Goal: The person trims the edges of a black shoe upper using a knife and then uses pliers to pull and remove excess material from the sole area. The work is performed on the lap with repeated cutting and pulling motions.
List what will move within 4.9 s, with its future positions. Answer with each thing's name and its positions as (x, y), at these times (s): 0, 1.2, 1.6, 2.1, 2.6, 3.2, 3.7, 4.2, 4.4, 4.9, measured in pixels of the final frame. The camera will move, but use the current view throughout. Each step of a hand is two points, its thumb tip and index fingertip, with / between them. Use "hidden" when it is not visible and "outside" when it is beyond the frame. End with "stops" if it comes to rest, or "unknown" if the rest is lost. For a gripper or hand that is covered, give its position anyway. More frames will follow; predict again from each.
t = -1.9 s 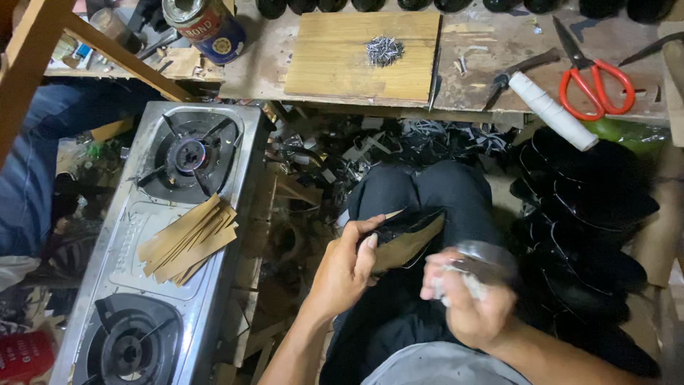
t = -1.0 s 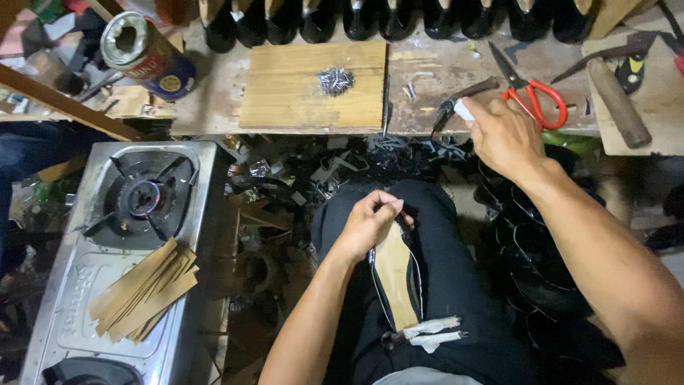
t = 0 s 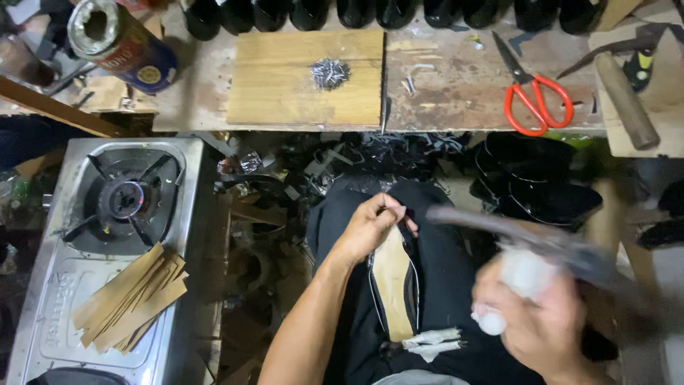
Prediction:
black shoe on wooden last: (394, 282) (397, 278) (398, 276) (399, 280) (397, 279) (400, 279) (391, 296) (369, 300) (371, 301) (382, 304)
hammer with white-wrapped handle: (524, 262) (436, 222) (443, 226) (512, 253) (447, 243) (459, 256) (472, 251) (434, 281) (438, 292) (494, 276)
left hand: (406, 201)/(407, 208) (374, 180)/(409, 206) (374, 182)/(411, 213) (375, 184)/(405, 213) (376, 181)/(408, 208) (376, 190)/(407, 207) (359, 236)/(401, 252) (317, 250)/(351, 254) (320, 250)/(355, 256) (343, 254)/(381, 265)
right hand: (481, 279)/(479, 285) (439, 253)/(440, 232) (435, 253)/(443, 236) (462, 269)/(466, 242) (447, 272)/(455, 272) (462, 275)/(469, 265) (474, 291)/(463, 254) (436, 311)/(433, 280) (429, 324)/(434, 305) (473, 316)/(465, 286)

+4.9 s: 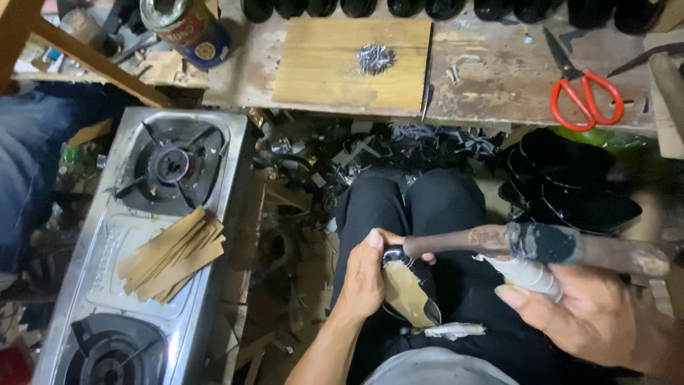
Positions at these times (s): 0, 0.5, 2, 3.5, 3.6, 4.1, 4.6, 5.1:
black shoe on wooden last: (408, 286) (415, 285) (431, 270) (440, 297) (434, 286) (434, 288) (440, 290) (439, 292)
hammer with white-wrapped handle: (529, 263) (498, 127) (527, 100) stops
left hand: (374, 233)/(410, 248) (382, 231)/(416, 244) (339, 189)/(377, 181) (408, 232)/(414, 212) (393, 259)/(410, 212) (441, 299)/(425, 223) (440, 304)/(430, 223) (441, 291)/(432, 228)
right hand: (499, 307)/(493, 277) (501, 164)/(516, 150) (499, 296)/(443, 279) (440, 341)/(444, 276) (438, 300)/(442, 233) (440, 284)/(436, 229) (444, 292)/(433, 237) (439, 284)/(431, 239)

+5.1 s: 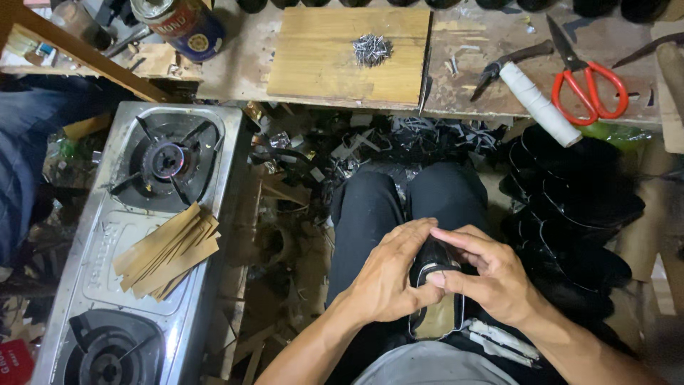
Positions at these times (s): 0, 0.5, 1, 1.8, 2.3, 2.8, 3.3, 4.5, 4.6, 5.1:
black shoe on wooden last: (436, 289) (432, 284) (428, 280) (446, 278) (417, 273) (416, 277) (431, 278) (459, 283) (462, 283) (481, 299)
pliers with white-wrapped handles: (497, 340) (497, 340) (497, 340) (490, 278) (462, 228) (405, 53) (484, 271) (534, 318) (536, 326) (562, 332)
left hand: (438, 288)/(430, 225) (434, 281)/(426, 212) (436, 269)/(412, 205) (454, 274)/(421, 205) (421, 250)/(390, 198) (418, 263)/(391, 201) (439, 270)/(407, 209) (467, 300)/(447, 233) (466, 305)/(449, 237) (480, 325)/(477, 253)
right hand: (436, 281)/(429, 235) (440, 275)/(432, 229) (470, 297)/(483, 293) (494, 301)/(473, 299) (457, 230)/(464, 231) (405, 70)/(410, 67) (484, 271)/(473, 279) (546, 329)/(531, 328) (536, 334)/(534, 339) (554, 343)/(563, 359)

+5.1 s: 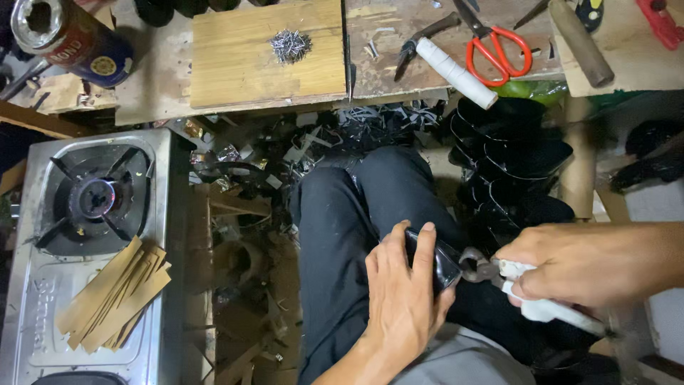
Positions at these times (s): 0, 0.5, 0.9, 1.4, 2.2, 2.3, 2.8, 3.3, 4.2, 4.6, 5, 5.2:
black shoe on wooden last: (440, 267) (396, 227) (385, 222) (379, 252) (385, 255) (383, 252) (395, 244) (396, 239) (388, 246) (383, 255) (398, 262) (392, 259)
pliers with white-wrapped handles: (513, 280) (449, 236) (414, 237) (428, 257) (434, 262) (422, 262) (438, 262) (455, 248) (425, 265) (427, 274) (452, 276) (430, 277)
left hand: (445, 292)/(427, 225) (408, 244)/(375, 190) (393, 230)/(367, 186) (382, 240)/(356, 192) (391, 258)/(368, 206) (387, 254)/(363, 203) (403, 256)/(379, 206) (407, 256)/(385, 202) (378, 250)/(370, 204) (374, 261)/(368, 214) (396, 270)/(386, 224) (384, 258)/(376, 215)
right hand: (510, 292)/(521, 305) (442, 249)/(431, 233) (403, 242)/(408, 237) (423, 260)/(408, 260) (426, 261)/(429, 281) (421, 262)/(413, 266) (435, 268)/(417, 256) (441, 266)/(440, 265) (422, 275)/(406, 267) (436, 273)/(417, 272) (440, 280)/(439, 298) (430, 277)/(426, 289)

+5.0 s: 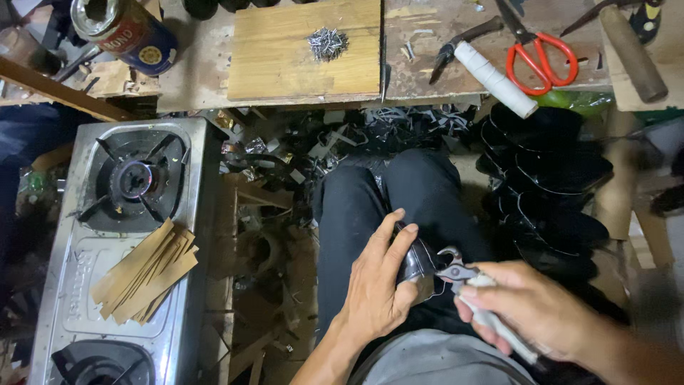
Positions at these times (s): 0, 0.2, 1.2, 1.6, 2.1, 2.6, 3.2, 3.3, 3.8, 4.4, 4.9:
black shoe on wooden last: (419, 267) (413, 263) (428, 289) (455, 316) (426, 293) (391, 288) (399, 283) (410, 284) (388, 223) (105, 173) (89, 165)
pliers with white-wrapped handles: (472, 287) (449, 285) (497, 310) (517, 337) (492, 320) (443, 312) (454, 314) (467, 310) (475, 285) (445, 271) (450, 271)
left hand: (416, 275)/(409, 228) (405, 262)/(400, 217) (433, 343)/(393, 232) (447, 340)/(444, 289) (405, 301)/(410, 256) (355, 266)/(377, 255) (369, 264)/(388, 252) (376, 266)/(391, 253) (364, 287)/(374, 238) (155, 208)/(119, 208) (125, 212)/(57, 189)
right hand: (460, 289)/(457, 308) (449, 286)/(444, 297) (486, 315)/(486, 289) (502, 340)/(500, 313) (479, 329)/(479, 311) (452, 324)/(425, 327) (448, 308)/(448, 319) (463, 313)/(465, 332) (469, 286)/(457, 276) (434, 274)/(435, 275) (442, 271)/(443, 273)

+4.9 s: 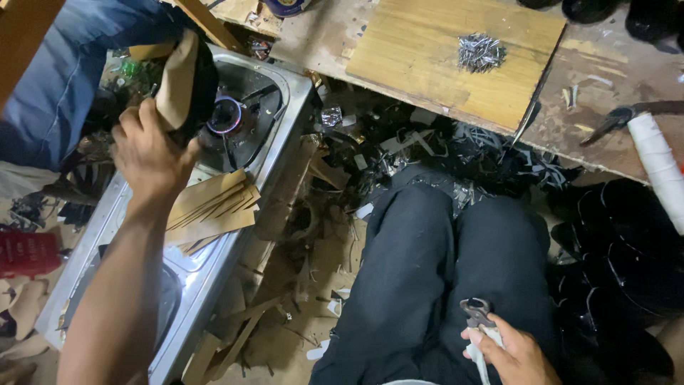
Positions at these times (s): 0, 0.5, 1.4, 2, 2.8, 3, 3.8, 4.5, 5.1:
black shoe on wooden last: (187, 86) (256, 193) (453, 237) (457, 236) (456, 236) (457, 239) (462, 239) (451, 240) (460, 242)
pliers with white-wrapped handles: (481, 329) (471, 326) (461, 282) (470, 276) (489, 271) (498, 266) (531, 282) (476, 290) (441, 304)
left hand: (201, 141)/(153, 98) (252, 256)/(219, 200) (428, 253)/(436, 223) (426, 255)/(440, 229) (457, 251)/(465, 218) (452, 250)/(461, 221) (460, 243)/(464, 209) (418, 231)/(422, 209) (400, 275)/(409, 247)
right hand: (473, 327)/(471, 327) (466, 326)/(464, 322) (463, 290)/(459, 277) (469, 291)/(473, 259) (483, 285)/(473, 274) (495, 283)/(494, 256) (506, 277)/(519, 271) (465, 293)/(455, 290) (441, 310)/(431, 296)

